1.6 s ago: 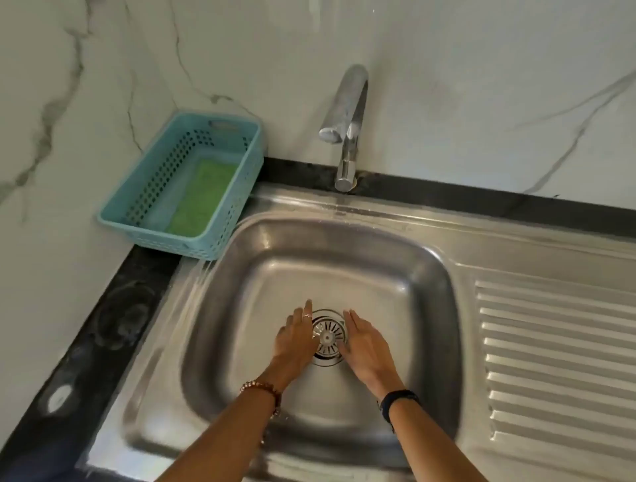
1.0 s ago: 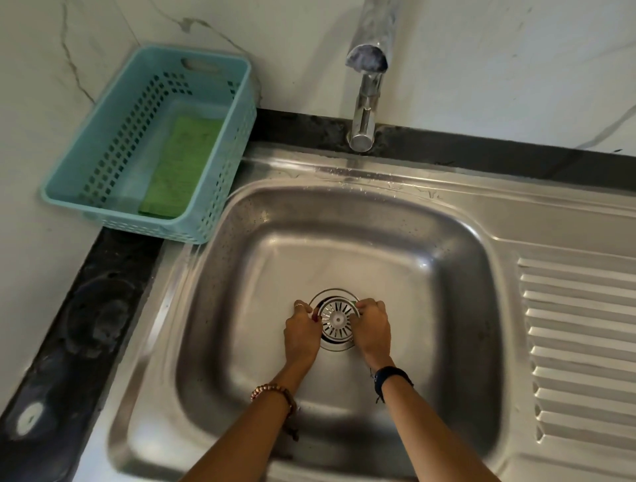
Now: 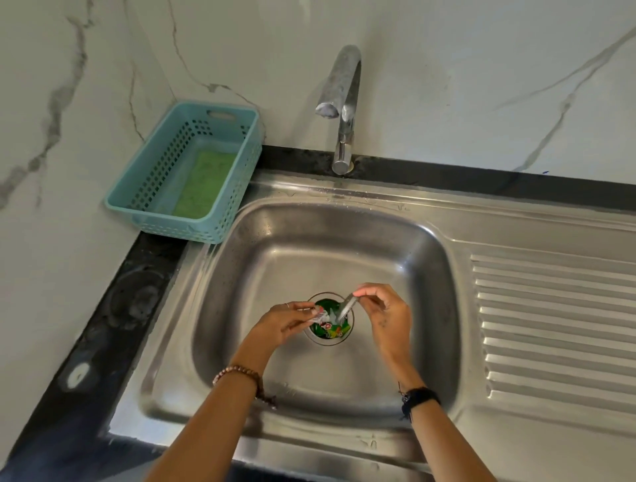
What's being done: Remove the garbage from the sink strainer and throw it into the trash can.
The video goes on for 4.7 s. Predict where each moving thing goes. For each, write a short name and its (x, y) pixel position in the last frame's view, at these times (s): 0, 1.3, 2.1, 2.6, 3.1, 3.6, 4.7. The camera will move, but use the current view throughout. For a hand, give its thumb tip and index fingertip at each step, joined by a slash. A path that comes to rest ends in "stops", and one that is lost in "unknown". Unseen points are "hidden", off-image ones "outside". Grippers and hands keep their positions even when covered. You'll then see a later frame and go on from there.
round metal sink strainer: (345, 308) (458, 302) (494, 307) stops
silver and pink wrapper scrap: hidden hidden (341, 317) (326, 310) (319, 315) (309, 309) (301, 310)
green multicolored wrapper bunch: (334, 329) (334, 329) (334, 329) (334, 329) (333, 312) (339, 316) (328, 307)
left hand: (316, 316)/(317, 308) (437, 299)/(436, 299) (474, 296)/(468, 303) (315, 307)/(318, 302) (310, 313)/(312, 311) (303, 305)/(303, 307) (304, 311)/(296, 323)
right hand: (359, 298)/(353, 291) (478, 318)/(493, 305) (518, 305)/(524, 291) (340, 313)/(337, 304) (339, 322)/(338, 319) (346, 319)/(346, 311) (325, 307)/(328, 311)

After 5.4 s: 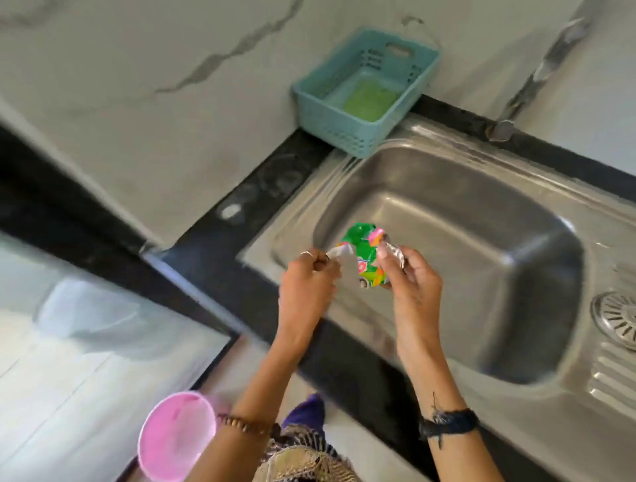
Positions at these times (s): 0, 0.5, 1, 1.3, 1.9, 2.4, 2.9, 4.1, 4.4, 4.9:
silver and pink wrapper scrap: (340, 251) outside (162, 455) hidden hidden hidden hidden hidden hidden hidden
green multicolored wrapper bunch: (370, 254) (143, 454) (184, 433) stops
pink wrapper scrap: hidden hidden hidden hidden (402, 274) (402, 274) (408, 277) (400, 252) (397, 242) (370, 236)
dark green wrapper piece: hidden hidden hidden hidden (419, 274) (419, 274) (419, 274) (401, 275) (403, 275) (394, 242)
left hand: (338, 262)/(340, 273) outside (167, 454)/(167, 453) (151, 451)/(151, 450) (154, 387)/(168, 390) (413, 226)/(410, 232) (393, 265)/(396, 266) (389, 257)/(391, 260) (392, 254)/(395, 256) (366, 252)/(374, 255)
right hand: (381, 250)/(376, 250) outside/(111, 479) (181, 439)/(177, 443) (161, 429)/(160, 434) (181, 350)/(166, 379) (454, 256)/(449, 256) (416, 278)/(418, 281) (405, 269)/(400, 271) (415, 270)/(405, 267) (396, 245)/(400, 234)

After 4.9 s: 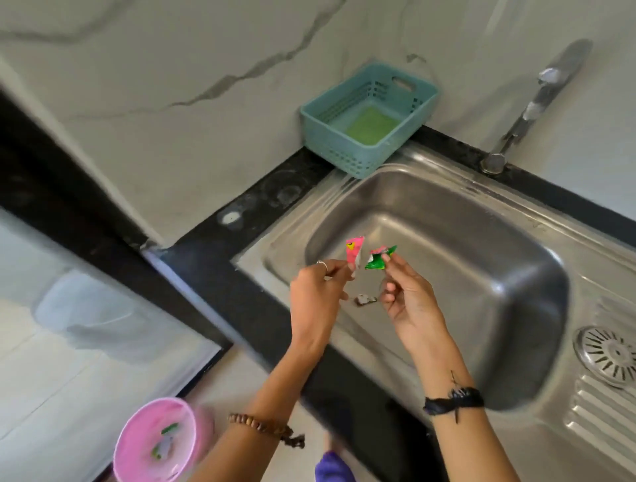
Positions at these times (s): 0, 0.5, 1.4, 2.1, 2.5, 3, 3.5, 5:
pink wrapper scrap: (354, 250) (60, 474) hidden hidden hidden hidden hidden hidden
dark green wrapper piece: (379, 258) (83, 461) hidden hidden hidden hidden hidden hidden
white printed wrapper scrap: (365, 299) (365, 299) (365, 299) (365, 299) (365, 299) (371, 299) (378, 298) outside
green and yellow wrapper scrap: hidden hidden hidden hidden (419, 296) (408, 295) (403, 298) outside
left hand: (349, 266)/(358, 269) outside (115, 452)/(115, 456) (284, 285)/(302, 313) (378, 288)/(374, 271) (366, 291)/(365, 273) (374, 295)/(380, 288) outside
right hand: (380, 261)/(383, 251) (75, 472)/(62, 469) (127, 424)/(119, 432) (332, 274)/(310, 291) (429, 289)/(424, 287) (408, 295)/(410, 286) (415, 302)/(407, 302) outside

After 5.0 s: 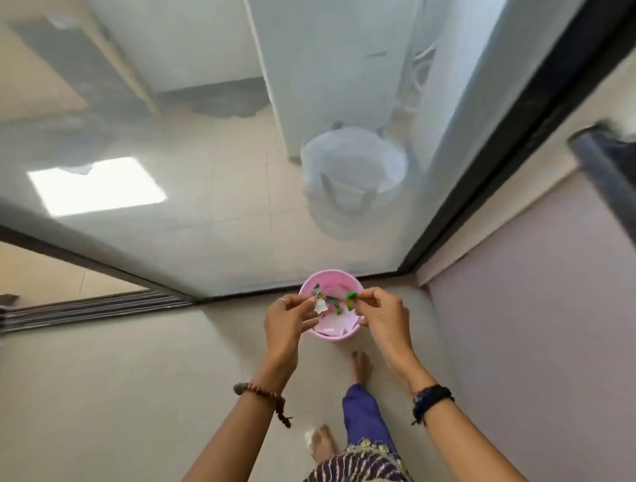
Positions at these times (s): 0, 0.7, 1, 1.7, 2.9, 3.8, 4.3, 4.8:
green and yellow wrapper scrap: (351, 300) (334, 298) (334, 298) (334, 298) (334, 298) (334, 298) (334, 298) hidden
small green wrapper scrap: hidden hidden hidden hidden outside (349, 281) (325, 311) hidden
left hand: (316, 301)/(315, 302) (324, 291)/(328, 294) (372, 242)/(374, 256) outside outside (343, 291)/(347, 289) (323, 306)/(323, 304) (373, 264)/(377, 275)
right hand: (352, 302)/(350, 299) (342, 286)/(337, 289) (384, 237)/(385, 244) outside outside (365, 277)/(368, 282) (338, 304)/(335, 304) (383, 255)/(384, 263)

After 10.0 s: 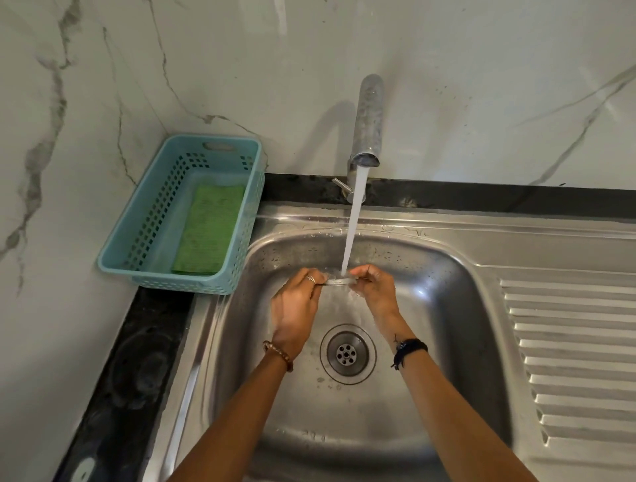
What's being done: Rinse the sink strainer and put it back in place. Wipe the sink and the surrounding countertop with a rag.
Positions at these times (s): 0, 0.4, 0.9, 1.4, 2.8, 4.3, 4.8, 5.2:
round metal sink strainer: (338, 281) (342, 296) (343, 297) (342, 324) (346, 357) (334, 360) stops
green rag: (209, 229) (209, 229) (209, 229) (209, 229) (209, 229) (209, 229) (218, 224) (236, 149)
left hand: (320, 279)/(323, 280) (327, 304)/(325, 299) (328, 304)/(324, 299) (325, 320)/(324, 321) (327, 348)/(324, 324) (176, 228)/(181, 237) (177, 240)/(179, 256) (198, 227)/(193, 192)
right hand: (350, 284)/(350, 276) (364, 227)/(359, 224) (367, 166)/(349, 177) (356, 326)/(355, 312) (365, 342)/(360, 334) (188, 198)/(191, 200) (189, 214)/(203, 222) (247, 133)/(231, 120)

